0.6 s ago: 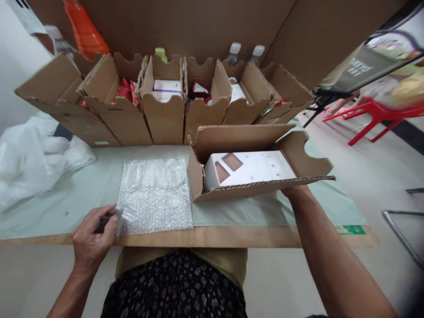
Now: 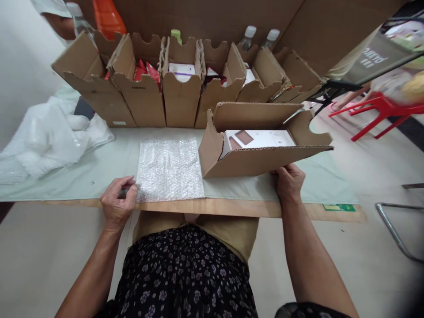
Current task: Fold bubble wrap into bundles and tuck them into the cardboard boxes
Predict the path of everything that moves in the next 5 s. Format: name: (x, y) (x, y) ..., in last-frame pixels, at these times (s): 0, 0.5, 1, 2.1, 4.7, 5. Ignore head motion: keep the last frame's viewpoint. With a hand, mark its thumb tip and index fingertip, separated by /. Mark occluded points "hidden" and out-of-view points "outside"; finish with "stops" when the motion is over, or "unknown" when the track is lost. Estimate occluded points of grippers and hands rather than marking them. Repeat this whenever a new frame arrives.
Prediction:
cardboard box holding a white carton: (258, 144) (258, 144) (258, 144) (263, 147) (282, 127) (282, 127)
left hand: (132, 185)/(134, 178) (131, 184)/(134, 178) (163, 183)/(165, 166) (235, 156)/(232, 154) (186, 215)/(191, 217) (186, 209)/(191, 205)
right hand: (276, 166)/(275, 167) (274, 166)/(275, 165) (291, 160)/(293, 159) (266, 155)/(248, 131) (272, 178)/(268, 170) (271, 178)/(268, 171)

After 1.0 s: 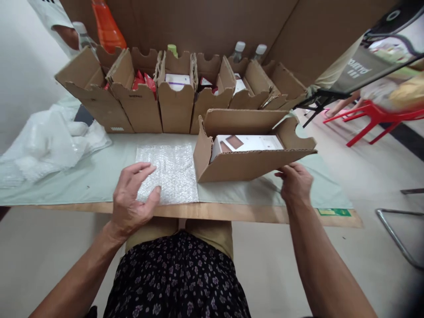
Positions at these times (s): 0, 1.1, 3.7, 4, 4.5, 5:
cardboard box holding a white carton: (248, 148) (254, 151) (273, 133) stops
left hand: (156, 185)/(158, 169) (225, 159)/(221, 156) (182, 219)/(186, 222) (181, 214)/(187, 209) (180, 231)/(183, 231) (148, 227)/(157, 221)
right hand: (282, 164)/(284, 163) (256, 158)/(238, 135) (266, 182)/(262, 174) (265, 182)/(262, 175) (264, 192)/(259, 188) (198, 189)/(184, 189)

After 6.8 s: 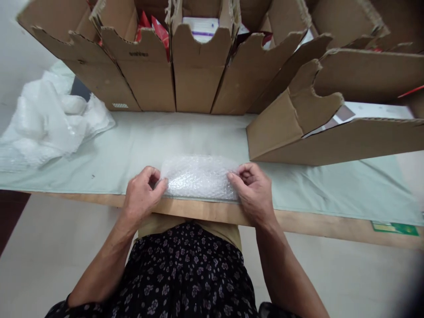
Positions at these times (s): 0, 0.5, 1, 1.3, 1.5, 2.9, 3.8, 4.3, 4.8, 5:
bubble wrap sheet: (199, 178) (205, 183) (186, 172) (185, 173) (186, 172) (188, 173) (183, 182) (199, 188) hidden outside
left hand: (164, 179)/(159, 179) (168, 180)/(168, 180) (148, 162)/(159, 145) (185, 224)/(187, 195) (183, 217)/(187, 197) (177, 195)/(186, 185) (188, 191)/(186, 176) (210, 192)/(205, 184) (268, 188)/(276, 121) (334, 148)/(414, 87)
right hand: (227, 173)/(234, 171) (244, 181)/(247, 180) (187, 203)/(183, 205) (188, 209)/(182, 200) (199, 206)/(192, 200) (199, 193)/(192, 185) (199, 190)/(190, 184) (215, 207)/(211, 179) outside outside

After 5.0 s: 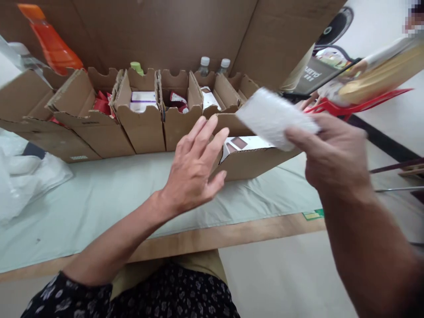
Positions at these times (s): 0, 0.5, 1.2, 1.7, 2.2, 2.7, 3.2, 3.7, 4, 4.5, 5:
cardboard box holding a white carton: (250, 152) (255, 155) (248, 153) (243, 155) (247, 153) (246, 155) (252, 150) (241, 154) (177, 184) (179, 173) (196, 205)
bubble wrap sheet: hidden (247, 140) (218, 139) (218, 147) (198, 160) (175, 175) (150, 192) stops
left hand: (223, 171)/(232, 140) (218, 158)/(221, 160) (214, 160)/(219, 161) (213, 161)/(221, 161) (206, 164)/(213, 148) (214, 170)/(222, 150) (212, 177)/(211, 150) (214, 182)/(199, 157) (166, 213)/(151, 193) (163, 212)/(147, 191) (164, 232)/(160, 220)
right hand: (285, 127)/(285, 125) (246, 133)/(253, 137) (213, 140)/(217, 139) (217, 139)/(210, 140) unknown

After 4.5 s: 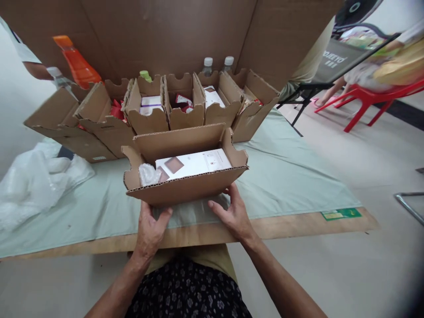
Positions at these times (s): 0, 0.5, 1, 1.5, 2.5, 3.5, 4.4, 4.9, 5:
cardboard box holding a white carton: (185, 170) (202, 200) (222, 207) (259, 178) (326, 181) (311, 126) (286, 103) (286, 105) (290, 104)
left hand: (170, 205)/(156, 187) (171, 223)/(168, 213) (181, 236)/(175, 218) (209, 195)/(200, 174) (270, 273)/(282, 263) (265, 229)/(269, 217) stops
right hand: (211, 199)/(219, 178) (222, 226)/(229, 208) (236, 242)/(237, 231) (252, 218)/(267, 207) (327, 189)/(315, 185) (314, 156)/(314, 149) (292, 106)/(306, 94) (287, 115)/(291, 123) (286, 118)/(290, 126)

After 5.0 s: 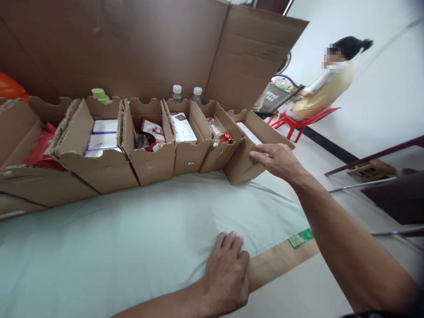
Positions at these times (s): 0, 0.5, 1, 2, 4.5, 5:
cardboard box holding a white carton: (255, 146) (250, 139) (248, 139) (255, 138) hidden hidden
cardboard box holding snack packets: (219, 138) (219, 138) (219, 138) (262, 208) (162, 181) (162, 181)
left hand: (246, 277)/(246, 260) (246, 276)/(246, 260) (244, 274)/(244, 261) (210, 223)/(199, 195) (140, 227)/(125, 198) outside
right hand: (250, 154)/(254, 161) (245, 138)/(248, 145) (246, 140)/(243, 143) (305, 256)/(286, 246) unknown

